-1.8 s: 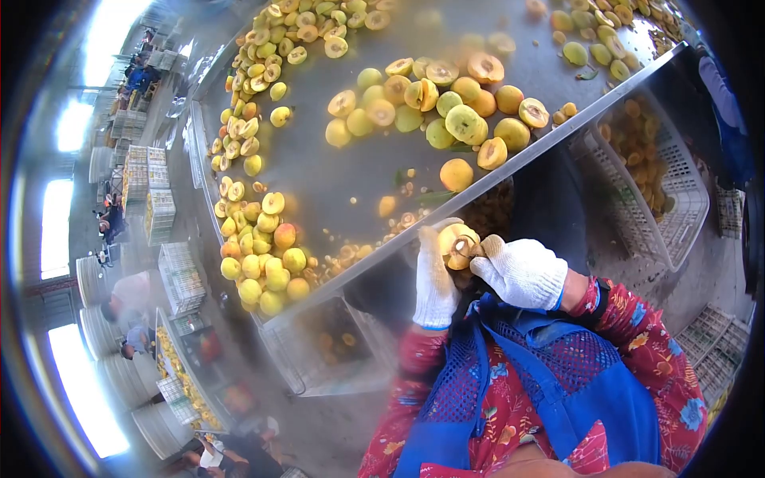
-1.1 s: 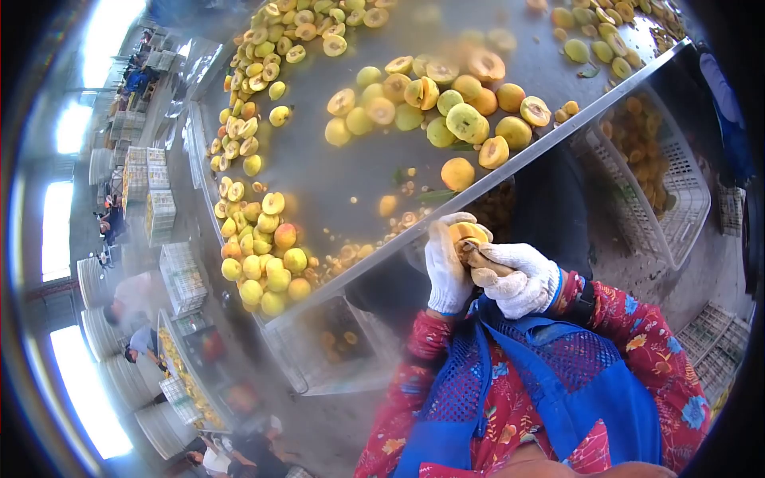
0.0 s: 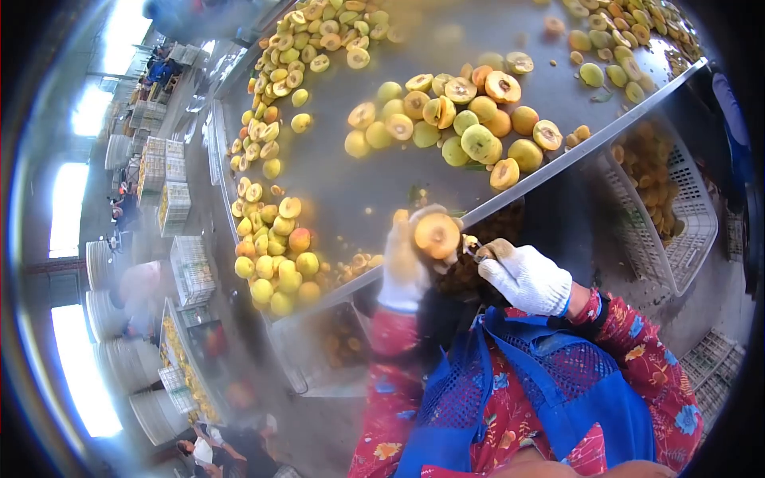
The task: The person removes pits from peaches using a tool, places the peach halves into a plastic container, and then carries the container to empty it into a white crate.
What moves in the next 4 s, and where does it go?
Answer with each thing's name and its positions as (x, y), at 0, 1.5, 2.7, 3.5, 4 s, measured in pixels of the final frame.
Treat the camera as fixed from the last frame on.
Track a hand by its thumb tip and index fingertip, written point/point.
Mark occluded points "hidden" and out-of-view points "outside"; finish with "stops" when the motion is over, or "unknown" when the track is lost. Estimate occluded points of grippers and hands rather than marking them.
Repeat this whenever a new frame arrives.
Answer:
metal pitting tool: (477, 250) (476, 280) (490, 262) (463, 273) (477, 272)
orange peach half: (436, 235) (465, 273) (443, 262) (450, 264) (466, 268)
left hand: (410, 217)/(438, 207) (441, 247)/(468, 256) (424, 246)/(438, 236) (434, 262)/(451, 240) (452, 253)/(468, 246)
right hand: (484, 268)/(489, 260) (477, 295)/(490, 291) (487, 283)/(492, 270) (466, 282)/(467, 301) (476, 285)/(483, 289)

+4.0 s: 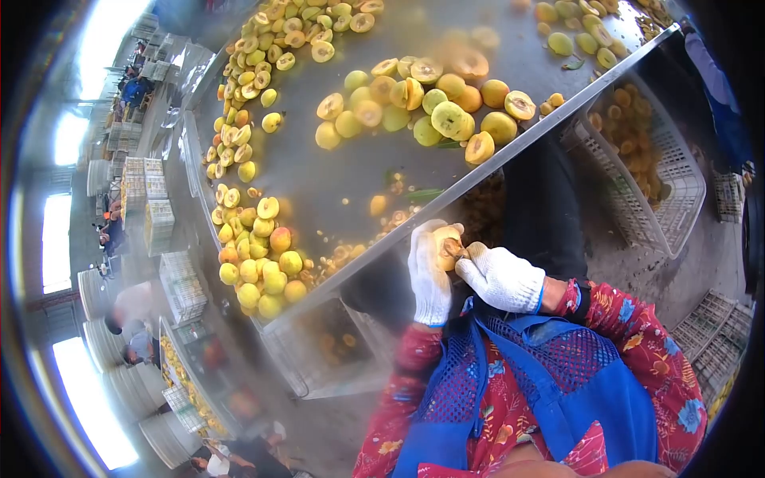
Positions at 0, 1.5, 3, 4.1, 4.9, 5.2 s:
metal pitting tool: (460, 251) (501, 215) (466, 251) (442, 231) (492, 202) (451, 213)
green-yellow peach half: (448, 117) (443, 131) (456, 231) (419, 256) hidden hidden
green-yellow peach half: (428, 131) (428, 131) (428, 131) (428, 131) (430, 141) (421, 203)
left hand: (430, 234)/(447, 225) (440, 125)/(428, 114) (438, 221)/(453, 213) (421, 253)/(411, 240) (431, 138)/(416, 135) (391, 187)/(421, 177)
right hand: (460, 265)/(469, 269) (503, 229)/(505, 238) (474, 240)/(479, 265) (432, 257)/(429, 254) (491, 221)/(495, 221) (458, 232)/(468, 226)

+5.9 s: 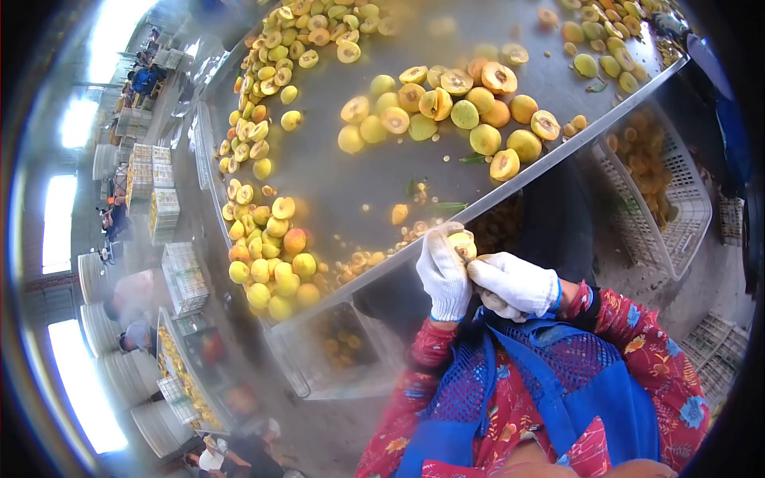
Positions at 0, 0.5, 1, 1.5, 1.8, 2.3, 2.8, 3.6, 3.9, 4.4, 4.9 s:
metal pitting tool: (470, 259) (487, 277) (470, 269) (490, 259) (459, 239) (476, 236) (476, 252) (472, 281) (469, 276) (456, 268) (484, 260)
green-yellow peach half: (460, 246) (474, 256) hidden hidden hidden hidden hidden hidden hidden hidden hidden
yellow peach half: (373, 129) (373, 129) (373, 129) (365, 135) (405, 217) (446, 249) (434, 256) (454, 263) (454, 259) hidden hidden
left hand: (440, 232)/(459, 230) (456, 240)/(472, 239) (346, 297)/(325, 295) (386, 146)/(377, 132) (394, 211)/(407, 198) (446, 247)/(439, 227) (413, 245)/(423, 230) (442, 263)/(449, 244) (433, 252)/(452, 240) (358, 308)/(351, 309) (363, 140)/(349, 140)
right hand: (470, 268)/(480, 294) (488, 261)/(504, 286) (478, 274)/(466, 266) (497, 269)/(497, 264) (469, 257)/(472, 247) (466, 250)/(461, 250) (479, 271)/(484, 266) (477, 267)/(484, 300) (477, 259)/(486, 289) (469, 266)/(468, 285) (488, 266)/(481, 237)

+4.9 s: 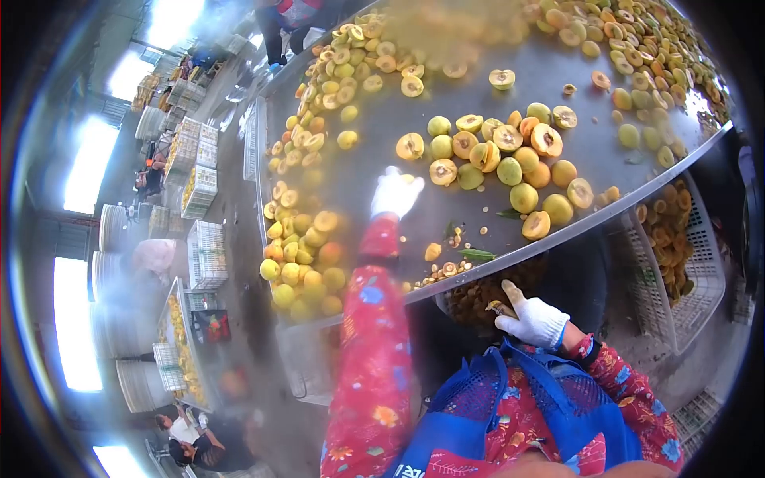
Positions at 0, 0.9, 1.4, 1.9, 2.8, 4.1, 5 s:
metal pitting tool: (500, 308) (473, 309) (480, 312) (495, 314) (486, 304) (489, 324) (483, 283)
yellow peach half: (405, 183) (462, 302) (473, 303) (477, 302) (476, 297) hidden hidden
peach half with pit: (443, 172) (443, 172) (443, 172) (443, 172) (443, 172) (443, 172) (473, 278)
left hand: (413, 177)/(400, 173) (442, 286)/(462, 280) (461, 289)/(472, 287) (473, 296)/(478, 291) (455, 288)/(466, 271) (385, 288)/(368, 282) (449, 253)/(475, 256)
right hand: (503, 315)/(501, 288) (473, 326)/(485, 317) (479, 327)/(489, 323) (484, 328)/(485, 336) (485, 322)/(494, 314) (491, 334)/(489, 323) (484, 299)/(493, 295)

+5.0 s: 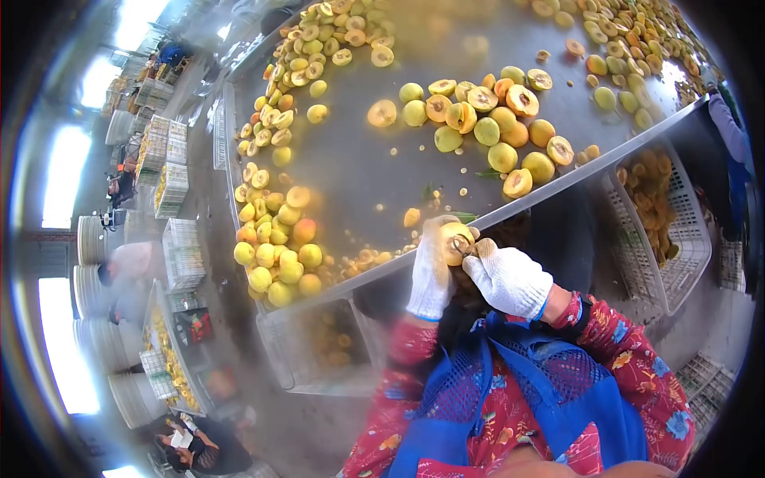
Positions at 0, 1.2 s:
metal pitting tool: (466, 247) (478, 290)
peach half with pit: (455, 243) (468, 278)
left hand: (427, 218)/(456, 220) (448, 260)/(469, 257)
right hand: (469, 265)/(478, 260) (484, 279)/(491, 304)

